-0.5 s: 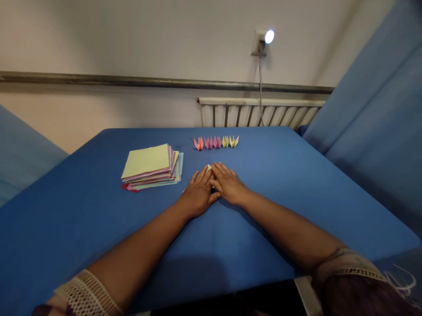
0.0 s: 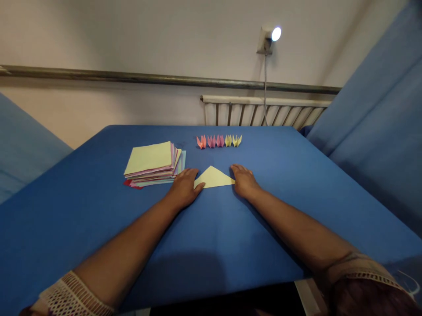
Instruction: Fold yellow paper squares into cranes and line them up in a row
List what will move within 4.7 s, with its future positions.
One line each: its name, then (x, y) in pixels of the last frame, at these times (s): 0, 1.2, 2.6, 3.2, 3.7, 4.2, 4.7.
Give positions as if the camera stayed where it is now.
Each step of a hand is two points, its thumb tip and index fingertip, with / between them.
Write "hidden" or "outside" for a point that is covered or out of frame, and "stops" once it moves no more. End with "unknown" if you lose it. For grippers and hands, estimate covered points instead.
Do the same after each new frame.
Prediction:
pale yellow paper square: (213, 178) (218, 184) (220, 177) (217, 176) (219, 182) (219, 180) (222, 173)
left hand: (204, 183)/(200, 172) (209, 197)/(216, 195) (208, 182)/(206, 177) (210, 181)/(204, 165) (212, 181)/(211, 183) (211, 181)/(209, 184) (210, 180)/(206, 180)
right hand: (237, 178)/(229, 168) (230, 190)/(221, 174) (230, 181)/(237, 178) (227, 182)/(229, 181) (224, 180)/(226, 184) (225, 178)/(229, 184) (231, 169)/(235, 176)

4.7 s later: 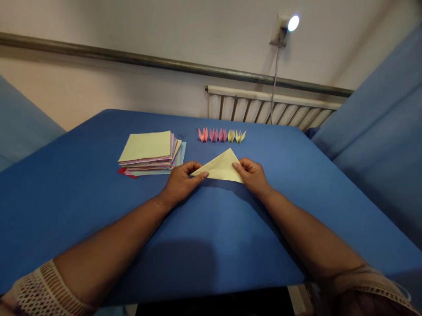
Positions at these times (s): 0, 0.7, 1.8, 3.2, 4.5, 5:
pale yellow paper square: (222, 168) (224, 166) (217, 172) (221, 172) (216, 172) (215, 173)
left hand: (209, 174)/(205, 173) (201, 166)/(200, 162) (205, 174)/(203, 173) (228, 181)/(220, 167) (226, 205)/(225, 176) (226, 190)/(214, 164)
right hand: (233, 165)/(236, 172) (234, 163)/(236, 169) (216, 195)/(213, 182) (218, 194)/(213, 181) (206, 180)/(210, 168) (211, 185)/(216, 168)

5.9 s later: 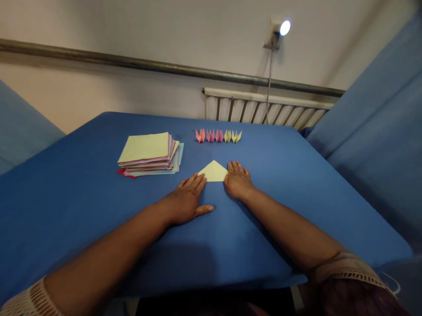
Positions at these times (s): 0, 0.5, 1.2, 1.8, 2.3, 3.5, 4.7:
left hand: (215, 208)/(208, 180) (208, 182)/(202, 161) (203, 169)/(199, 170) (205, 187)/(213, 175) (204, 180)/(205, 179) (215, 193)/(209, 173) (211, 185)/(211, 183)
right hand: (228, 175)/(229, 164) (224, 170)/(226, 168) (222, 169)/(220, 165) (223, 177)/(220, 173) (235, 190)/(223, 178) (207, 198)/(214, 173) (222, 175)/(225, 166)

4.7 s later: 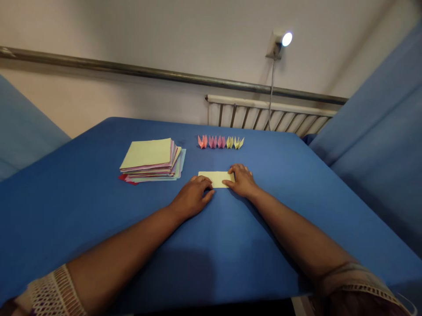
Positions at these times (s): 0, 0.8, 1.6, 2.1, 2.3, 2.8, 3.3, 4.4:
left hand: (213, 192)/(214, 190) (209, 184)/(208, 185) (208, 180)/(205, 161) (208, 175)/(204, 179) (207, 175)/(204, 178) (204, 182)/(204, 173) (218, 191)/(216, 172) (220, 225)/(218, 192)
right hand: (224, 181)/(228, 172) (223, 182)/(231, 170) (227, 177)/(229, 167) (231, 172)/(232, 175) (231, 173)/(233, 176) (228, 178)/(229, 174) (211, 210)/(211, 186) (240, 197)/(240, 187)

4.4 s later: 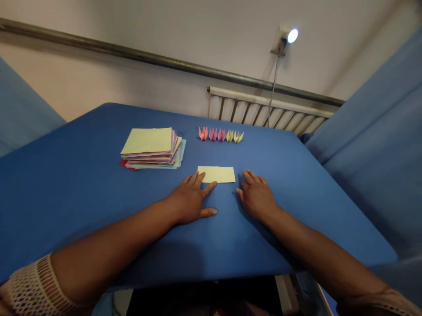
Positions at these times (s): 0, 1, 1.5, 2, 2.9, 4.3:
left hand: (217, 212)/(215, 182) (215, 189)/(202, 168) (213, 182)/(215, 174) (211, 183)/(215, 176) (209, 176)/(216, 160) (201, 177)/(208, 175)
right hand: (236, 188)/(237, 179) (223, 178)/(228, 166) (223, 178)/(231, 169) (224, 178)/(228, 168) (217, 181)/(222, 182) (226, 176)/(226, 170)

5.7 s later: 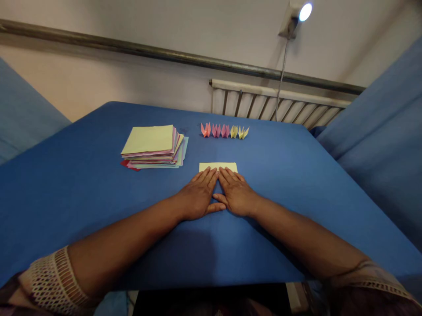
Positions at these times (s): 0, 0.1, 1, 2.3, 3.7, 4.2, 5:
left hand: (225, 208)/(222, 175) (223, 208)/(218, 176) (222, 208)/(216, 178) (221, 206)/(221, 177) (218, 192)/(222, 179) (213, 183)/(216, 173) (210, 168)/(208, 165)
right hand: (213, 196)/(215, 173) (215, 195)/(220, 171) (215, 196)/(218, 176) (224, 176)/(231, 176) (229, 175)/(238, 172) (225, 176)/(233, 166) (229, 166)/(225, 168)

